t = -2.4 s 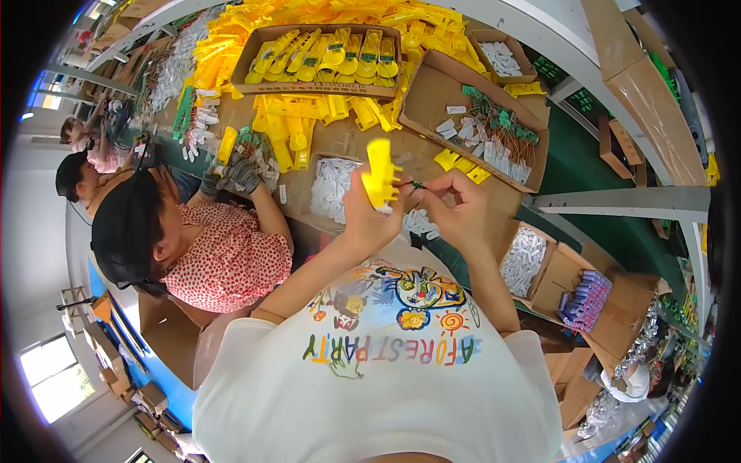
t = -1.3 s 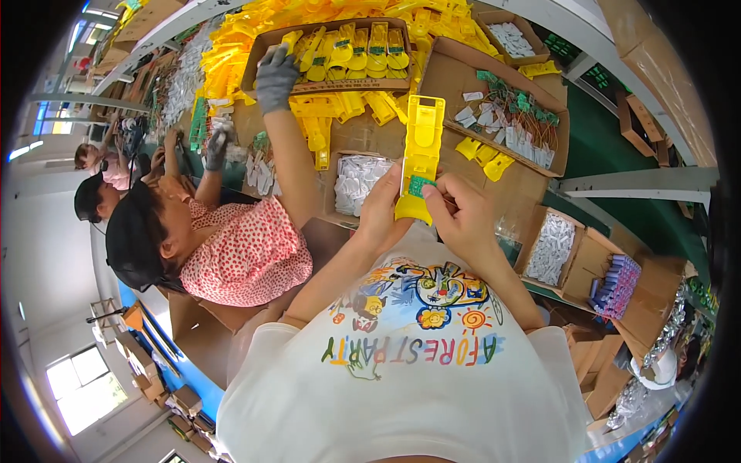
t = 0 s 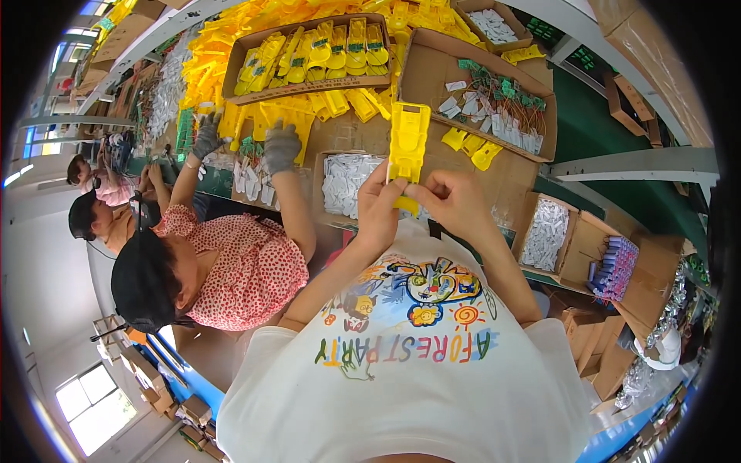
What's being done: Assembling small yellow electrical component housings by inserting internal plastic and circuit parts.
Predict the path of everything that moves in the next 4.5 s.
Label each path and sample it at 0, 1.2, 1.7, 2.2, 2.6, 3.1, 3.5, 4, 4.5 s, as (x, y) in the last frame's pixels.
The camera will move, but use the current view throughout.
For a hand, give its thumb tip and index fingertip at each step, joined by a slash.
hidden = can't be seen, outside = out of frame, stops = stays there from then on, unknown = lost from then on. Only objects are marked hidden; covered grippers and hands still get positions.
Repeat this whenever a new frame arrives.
yellow plastic housing: (406, 153) (396, 155) (408, 153) (419, 181) (397, 150) (304, 39) (301, 48) stops
yellow plastic housing: hidden hidden hidden hidden hidden (386, 104) (383, 172) (390, 202) (391, 181)
green circuit board with wired battery: (404, 186) (391, 183) (411, 179) (362, 117) (331, 81) (301, 50) stops
left hand: (402, 181)/(407, 155) (409, 182)/(406, 170) (418, 191)/(407, 166) (424, 213)/(417, 187) (390, 181)/(389, 163) (311, 52)/(292, 44) (405, 184)/(398, 182) (405, 212)/(402, 208) (406, 189)/(403, 192)
right hand: (413, 195)/(425, 201) (482, 163)/(471, 155) (429, 138)/(425, 117) (420, 131)/(407, 142) (405, 102)/(400, 137) (384, 124)/(400, 113) (397, 212)/(402, 214) (429, 205)/(431, 190) (425, 201)/(428, 194)

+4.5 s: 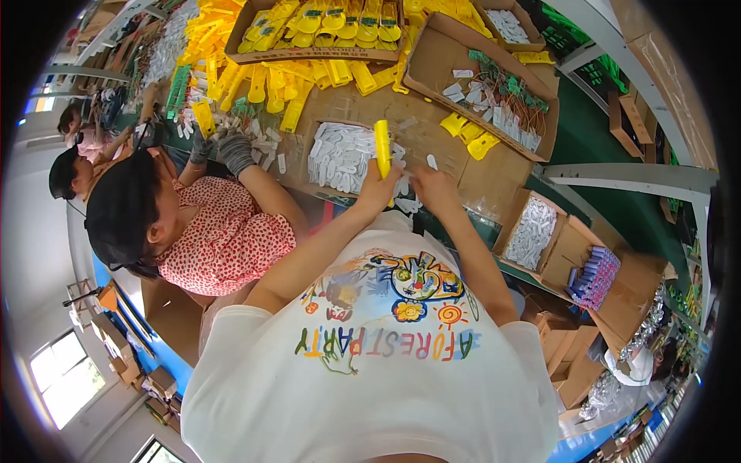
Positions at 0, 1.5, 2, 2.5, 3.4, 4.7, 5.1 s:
yellow plastic housing: (383, 156) (418, 139) (378, 124) (384, 125) (406, 106) (407, 115) (408, 117)
green circuit board with wired battery: hidden hidden hidden (467, 86) (410, 147) (404, 148) (400, 149)
small white plastic insert: hidden (418, 161) (367, 137) (371, 140) (380, 147) (387, 136) (385, 136)
left hand: (398, 166)/(394, 169) (410, 137)/(424, 155) (362, 121)/(391, 125) (378, 125)/(396, 132) (403, 162)/(402, 129) (382, 126)/(413, 115) (379, 128)/(401, 115)
right hand: (415, 182)/(419, 175) (416, 143)/(420, 154) (469, 73)/(465, 69) (464, 102)/(463, 97) (421, 152)/(411, 157) (408, 154)/(421, 164) (408, 154)/(417, 164)

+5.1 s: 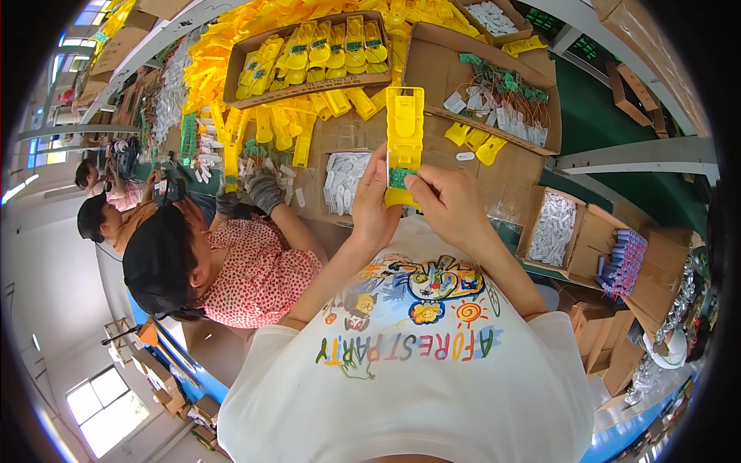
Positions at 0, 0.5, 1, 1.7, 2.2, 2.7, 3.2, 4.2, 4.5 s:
yellow plastic housing: (404, 145) (409, 149) (400, 153) (390, 146) (399, 159) (414, 165) (428, 179) (344, 39) (344, 39)
yellow plastic housing: hidden hidden hidden hidden hidden hidden hidden (406, 92) (423, 134)
green circuit board with wired battery: (402, 178) (406, 183) (401, 187) (391, 174) (396, 190) (411, 193) (385, 125) (345, 42) (345, 42)
small white plastic insert: (387, 166) (393, 167) (384, 172) (376, 158) (386, 181) (407, 195) (410, 203) hidden hidden
left hand: (379, 160)/(399, 142) (386, 171)/(393, 147) (400, 180)/(408, 153) (385, 163)/(384, 144) (401, 205)/(413, 165) (424, 200)/(419, 173) (425, 209)/(427, 192) (384, 170)/(379, 152) (399, 184)/(402, 175)
right hand: (409, 182)/(421, 189) (414, 184)/(420, 195) (409, 191)/(409, 181) (462, 176)/(450, 171) (465, 113)/(454, 88) (427, 101)/(432, 97) (432, 114)/(410, 154) (404, 107)/(402, 113) (431, 152)/(431, 161)

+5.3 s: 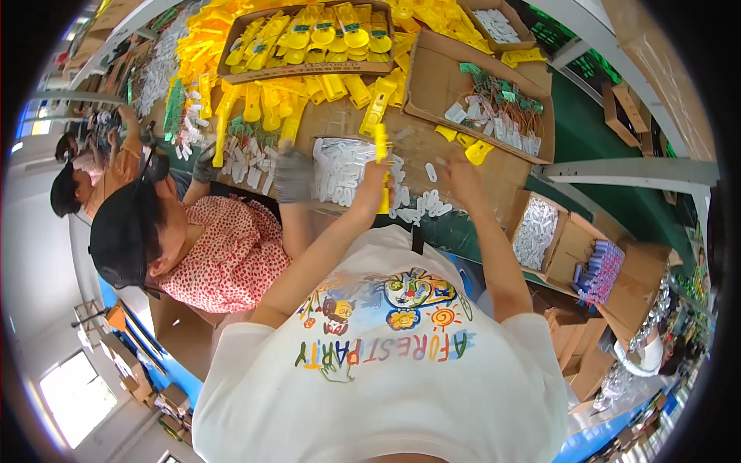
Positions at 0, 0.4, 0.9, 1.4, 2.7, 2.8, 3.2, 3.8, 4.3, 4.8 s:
yellow plastic housing: (382, 166) (408, 162) (421, 152) (395, 147) (394, 117) (403, 119) (396, 123) (394, 137) (409, 134) (372, 130)
green circuit board with wired battery: hidden hidden hidden (464, 74) (503, 68) (500, 93) (508, 78) (450, 131) (441, 186) (431, 168)
small white plastic insert: (433, 168) (415, 181) (423, 162) hidden (391, 136) (398, 137) (393, 140) (390, 154) (387, 171) (374, 167)
left hand: (382, 161)/(391, 167) (401, 159)/(418, 170) (411, 148)/(428, 169) (380, 140)/(408, 143) (418, 139)/(411, 130) (420, 141)/(414, 131) (418, 148)/(412, 135) (410, 160)/(406, 147) (428, 185)/(420, 144) (421, 167)/(399, 137)
right hand: (449, 169)/(448, 160) (419, 172)/(417, 183) (425, 156)/(424, 165) (466, 76)/(473, 76) (516, 84)/(514, 83) (501, 93)/(506, 94) (509, 81)/(513, 77) (459, 155)/(458, 147) (449, 178)/(443, 205) (436, 174)/(432, 190)

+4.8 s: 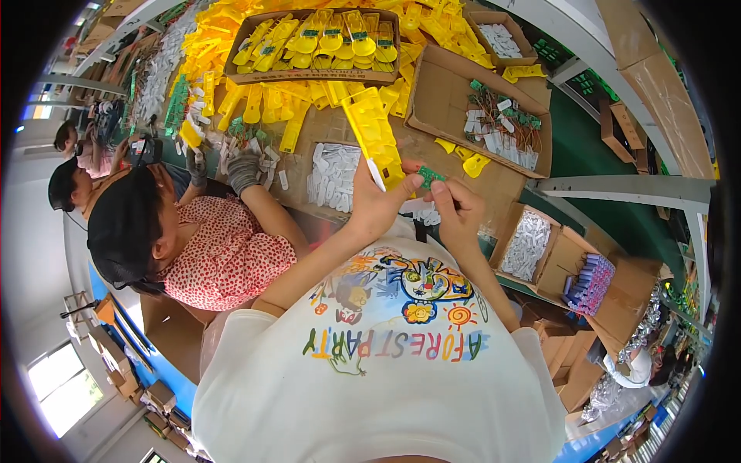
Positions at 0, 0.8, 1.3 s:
yellow plastic housing: (374, 139) (409, 142) (414, 144)
green circuit board with wired battery: (430, 178) (405, 176) (400, 182)
small white plastic insert: (376, 175) (388, 165) (390, 167)
left hand: (420, 177)/(400, 146) (388, 154)/(419, 143) (385, 164)/(401, 146)
right hand: (434, 184)/(429, 199) (412, 184)/(418, 193) (409, 185)/(414, 200)

